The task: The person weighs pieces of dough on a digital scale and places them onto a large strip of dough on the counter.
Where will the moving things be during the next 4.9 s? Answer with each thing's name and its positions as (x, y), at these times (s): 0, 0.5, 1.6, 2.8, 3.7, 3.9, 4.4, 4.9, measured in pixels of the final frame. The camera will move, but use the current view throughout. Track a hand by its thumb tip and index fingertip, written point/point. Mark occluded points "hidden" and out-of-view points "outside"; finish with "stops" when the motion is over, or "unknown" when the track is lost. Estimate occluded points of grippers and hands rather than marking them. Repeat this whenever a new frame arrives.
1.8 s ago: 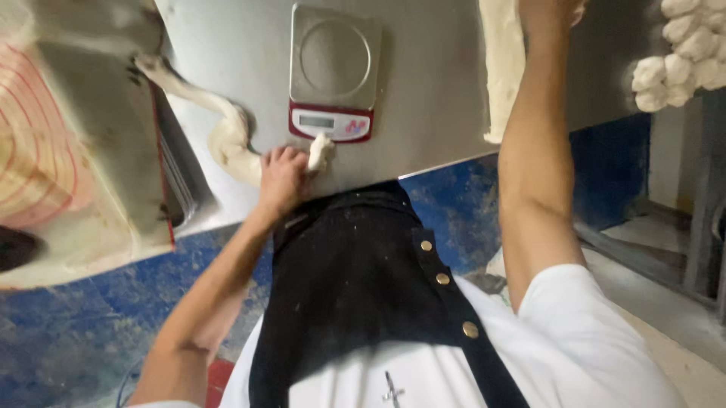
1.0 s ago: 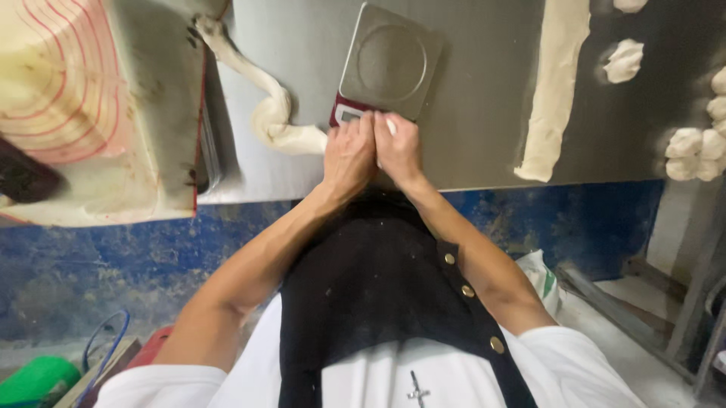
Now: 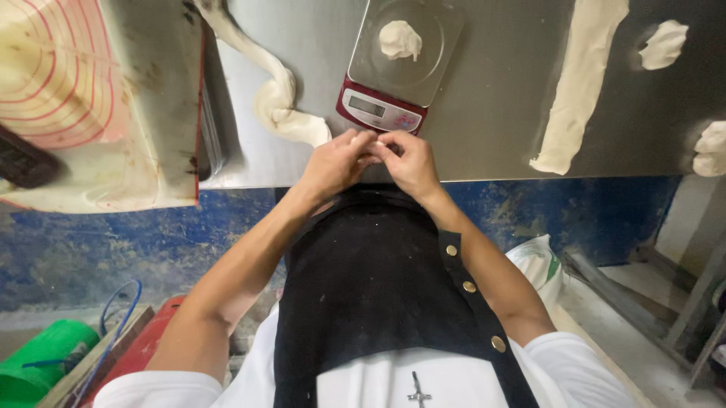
long dough rope: (276, 96) (274, 110) (268, 114) (243, 136) (273, 116) (287, 108) (290, 104) (297, 108)
left hand: (373, 160)/(375, 139) (379, 170)/(382, 157) (384, 187)/(393, 158) (380, 177)/(390, 153) (365, 157)/(366, 136) (359, 145)/(361, 133) (377, 163)/(375, 141) (388, 171)/(383, 117)
right hand: (374, 145)/(376, 141) (428, 91)/(434, 60) (432, 57)/(454, 9) (398, 133)/(384, 116) (380, 109)/(391, 80) (380, 150)/(380, 131) (379, 152)/(381, 148) (420, 61)/(425, 51)

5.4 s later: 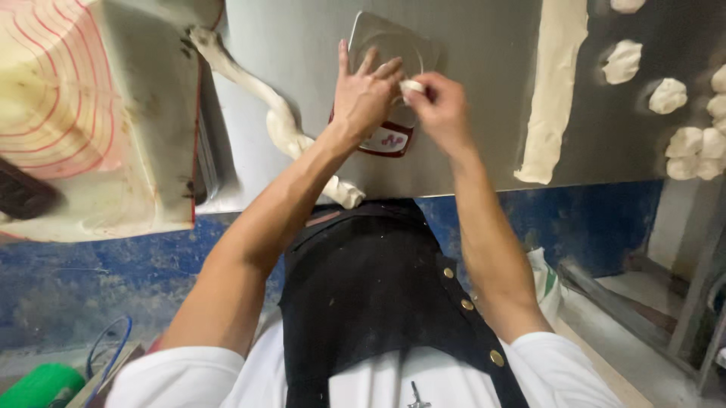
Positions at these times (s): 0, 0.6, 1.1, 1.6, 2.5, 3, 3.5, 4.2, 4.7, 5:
long dough rope: (281, 122) (281, 122) (281, 122) (282, 121) (317, 130) (297, 124) (294, 125) (293, 122) (312, 110) (312, 110)
small dough lump: (391, 82) (392, 83) (392, 83) (400, 61) (610, 97) stops
small dough lump: hidden hidden hidden hidden hidden (385, 168) (384, 57) (388, 63) (386, 99) (410, 100)
left hand: (401, 92)/(405, 65) (415, 107)/(410, 117) (342, 134)/(335, 138) (313, 194)/(331, 176) (377, 181)/(375, 139) (356, 162)/(360, 146) (351, 166)/(351, 148) (358, 190)/(362, 170) (368, 112)/(370, 112) (390, 127)/(387, 119)
right hand: (410, 87)/(412, 85) (411, 119)/(418, 95) (453, 89)/(453, 68) (395, 61)/(397, 48) (376, 127)/(383, 132) (369, 203)/(392, 136) (359, 165)/(361, 155) (380, 80)/(401, 35) (382, 100)/(410, 53) (399, 102)/(430, 60)

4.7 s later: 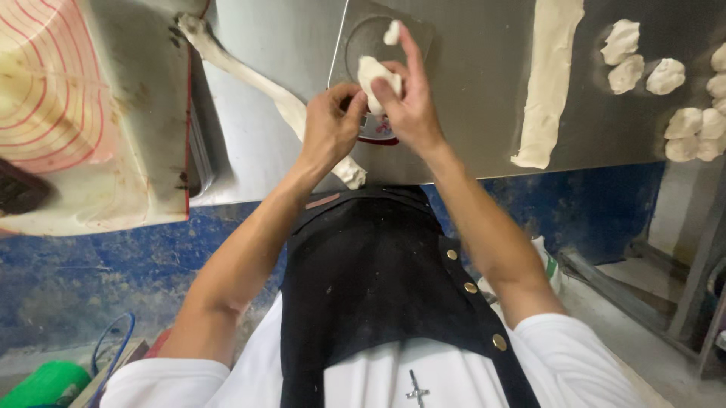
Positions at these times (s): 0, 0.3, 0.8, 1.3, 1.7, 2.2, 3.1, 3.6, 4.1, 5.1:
long dough rope: (288, 105) (288, 105) (288, 105) (281, 109) (257, 160) (267, 135) (288, 156) (286, 139) (285, 135) (266, 130)
small dough lump: (378, 83) (402, 82) (607, 20) outside outside outside outside hidden hidden hidden
small dough lump: hidden hidden hidden hidden hidden hidden (448, 67) (375, 65) stops
left hand: (363, 97)/(365, 97) (386, 112)/(382, 104) (305, 111)/(302, 107) (225, 46)/(210, 45) (326, 98)/(328, 81) (357, 136)/(365, 121) (263, 129)/(222, 110) (346, 175)/(351, 164) (366, 176)/(362, 150) (346, 144)/(348, 143)
right hand: (376, 84)/(405, 33) (394, 86)/(426, 41) (579, 38)/(643, 24) (413, 69)/(423, 42) (335, 91)/(340, 68) (394, 103)/(373, 88) (432, 93)/(467, 50) (362, 178)/(362, 167) (366, 162)/(365, 161) (351, 159)/(347, 141)

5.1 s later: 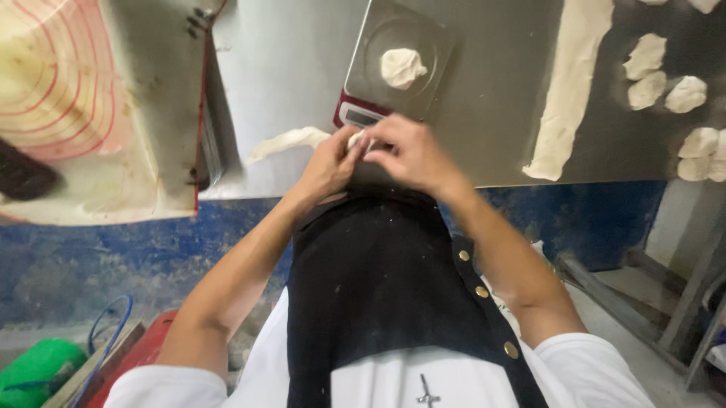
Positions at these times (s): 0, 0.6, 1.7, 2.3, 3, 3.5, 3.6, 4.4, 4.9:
long dough rope: (312, 137) (316, 138) (356, 142) (365, 151) (379, 183) (336, 162) (334, 164) (365, 142) (365, 142)
small dough lump: hidden hidden hidden (404, 135) (409, 45) (396, 44) (396, 44) (409, 46) (431, 47)
left hand: (366, 141)/(367, 139) (375, 171)/(371, 163) (371, 158)/(373, 139) (387, 162)/(386, 143) (390, 205)/(383, 191) (369, 172)/(374, 148) (371, 168)/(377, 152) (400, 80)/(398, 47) (441, 57)/(446, 7)
right hand: (371, 157)/(367, 138) (388, 153)/(387, 153) (580, 24)/(604, 1) (387, 129)/(400, 130) (418, 102)/(427, 68) (387, 167)/(389, 152) (390, 163)/(394, 154) (428, 49)/(433, 27) (466, 52)/(462, 37)

